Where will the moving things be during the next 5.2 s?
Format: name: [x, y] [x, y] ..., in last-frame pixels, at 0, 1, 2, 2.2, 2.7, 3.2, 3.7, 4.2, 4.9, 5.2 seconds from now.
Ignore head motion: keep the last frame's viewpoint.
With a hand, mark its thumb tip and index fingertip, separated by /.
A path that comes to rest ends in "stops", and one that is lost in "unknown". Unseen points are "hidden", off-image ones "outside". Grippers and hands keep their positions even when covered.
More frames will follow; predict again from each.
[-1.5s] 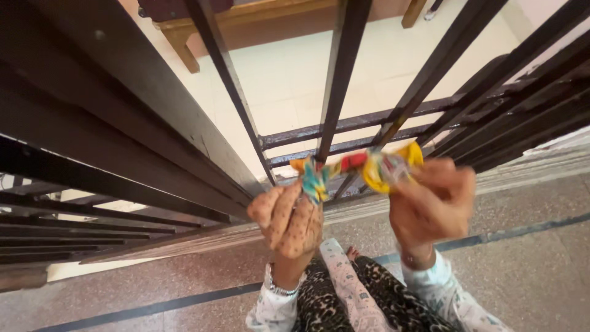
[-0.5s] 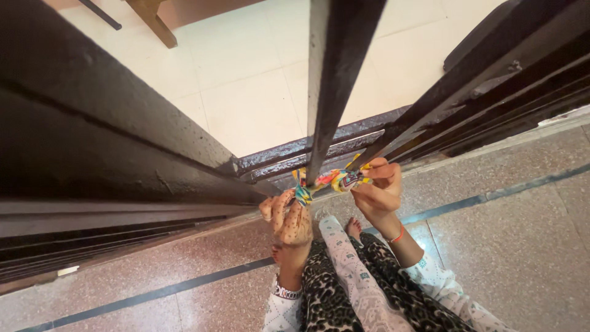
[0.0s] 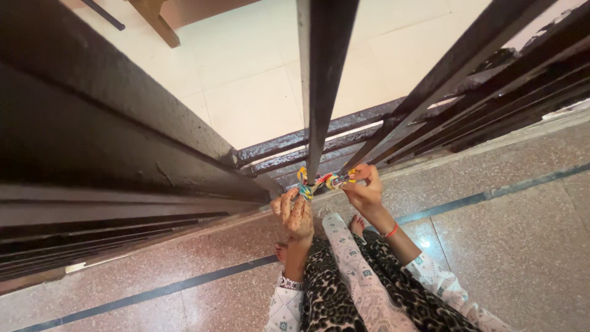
yellow multicolored cloth rag: [325, 181] [330, 204] [329, 182] [327, 180] [332, 168] [327, 162] [328, 166] [386, 136] [349, 172] [347, 173]
left hand: [305, 196]/[303, 194] [313, 229]/[321, 217] [303, 164]/[277, 174] [276, 152]/[264, 141] [269, 157]/[270, 143] [274, 159]/[270, 142] [271, 157]/[271, 142] [264, 153]/[269, 142] [260, 156]/[265, 144] [260, 159]/[266, 144]
right hand: [340, 187]/[342, 186] [326, 205]/[321, 198] [328, 187]/[338, 163] [316, 184]/[324, 167] [306, 177]/[291, 177] [312, 177]/[304, 178] [315, 181]/[305, 181] [336, 143]/[356, 138] [328, 184]/[333, 179] [338, 194]/[335, 189]

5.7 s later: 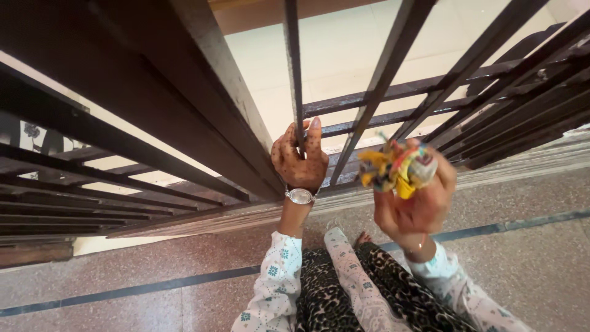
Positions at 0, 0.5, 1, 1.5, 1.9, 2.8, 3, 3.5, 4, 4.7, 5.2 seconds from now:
yellow multicolored cloth rag: [396, 168] [404, 151] [390, 160] [390, 158] [381, 159] [356, 161] [343, 158] [361, 168] [403, 151] [425, 140] [407, 124]
left hand: [306, 139]/[315, 117] [318, 142]/[324, 123] [310, 138]/[322, 122] [307, 139]/[317, 119] [307, 140]/[317, 122] [316, 141]/[319, 122] [315, 138]/[318, 121] [314, 138]/[316, 118] [306, 137]/[312, 119] [304, 132]/[310, 120] [300, 132]/[306, 122]
right hand: [381, 172]/[404, 154] [374, 154]/[396, 157] [372, 162]/[396, 156] [372, 153]/[398, 152] [374, 161]/[386, 148] [344, 163]/[346, 152] [335, 158]/[341, 144] [354, 171]/[357, 153] [384, 160]/[405, 145] [391, 160]/[402, 139] [363, 151]/[385, 119]

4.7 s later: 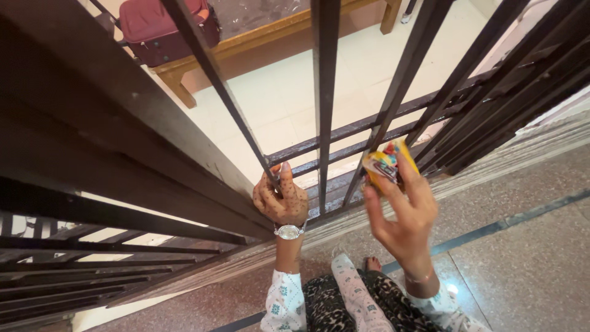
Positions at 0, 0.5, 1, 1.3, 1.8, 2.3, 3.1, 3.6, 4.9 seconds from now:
yellow multicolored cloth rag: [389, 165] [371, 153] [352, 178] [345, 199] [344, 193] [320, 183] [325, 208] [330, 213] [350, 193]
right hand: [364, 188]/[369, 168] [338, 183]/[350, 152] [324, 206]/[339, 177] [333, 224]/[337, 201] [322, 250]/[332, 201] [310, 232]/[309, 184] [316, 226]/[316, 210] [334, 220]/[325, 214] [334, 201]/[342, 191]

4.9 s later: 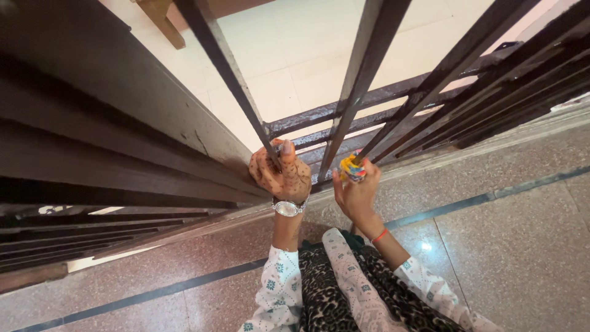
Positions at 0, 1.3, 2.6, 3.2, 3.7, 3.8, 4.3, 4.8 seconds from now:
yellow multicolored cloth rag: [352, 167] [328, 163] [320, 199] [313, 191] [310, 190] [311, 190] [327, 195] [328, 188]
right hand: [334, 174]/[345, 164] [320, 184]/[323, 165] [322, 216]/[317, 192] [310, 212]/[314, 208] [309, 210]/[313, 207] [307, 209]/[311, 207] [322, 209]/[321, 189] [326, 203]/[325, 181]

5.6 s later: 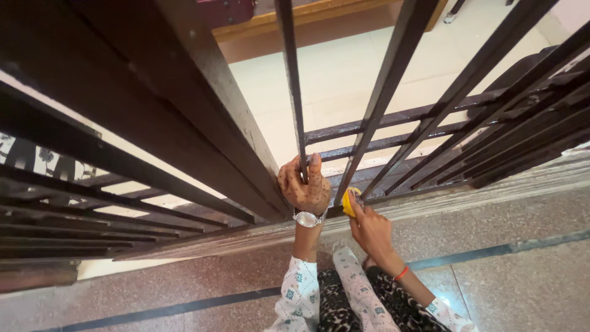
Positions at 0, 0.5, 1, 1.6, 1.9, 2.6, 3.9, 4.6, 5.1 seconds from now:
yellow multicolored cloth rag: [351, 201] [369, 200] [376, 196] [376, 205] [403, 198] [409, 208] [377, 193] [397, 164] [350, 168]
left hand: [310, 159]/[317, 150] [308, 160]/[313, 151] [307, 157]/[311, 151] [302, 157]/[305, 149] [297, 159]/[299, 151] [292, 162]/[293, 153] [306, 163]/[313, 152] stops
right hand: [348, 219]/[351, 194] [366, 213]/[371, 191] [372, 211]/[374, 183] [377, 224]/[378, 197] [389, 210]/[399, 184] [412, 225]/[413, 202] [367, 198]/[370, 189] [374, 173]/[397, 160] [340, 187]/[343, 174]

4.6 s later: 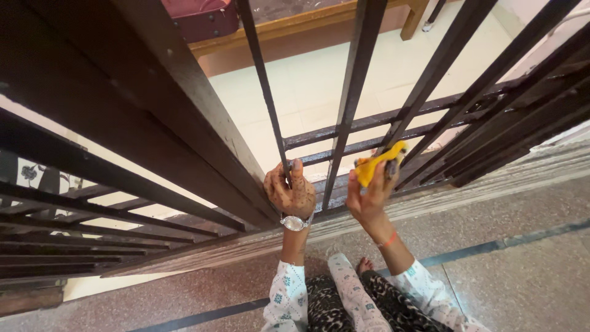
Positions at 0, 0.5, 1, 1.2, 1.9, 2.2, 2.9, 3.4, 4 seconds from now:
yellow multicolored cloth rag: [380, 164] [336, 171] [325, 211] [333, 211] [364, 184] [357, 202] [324, 203] [395, 180] [347, 210]
right hand: [359, 174]/[379, 161] [327, 189]/[329, 176] [321, 216]/[318, 206] [334, 222]/[330, 210] [343, 188]/[356, 181] [356, 216]/[354, 206] [317, 215]/[320, 208] [385, 185]/[396, 176] [354, 227]/[349, 215]

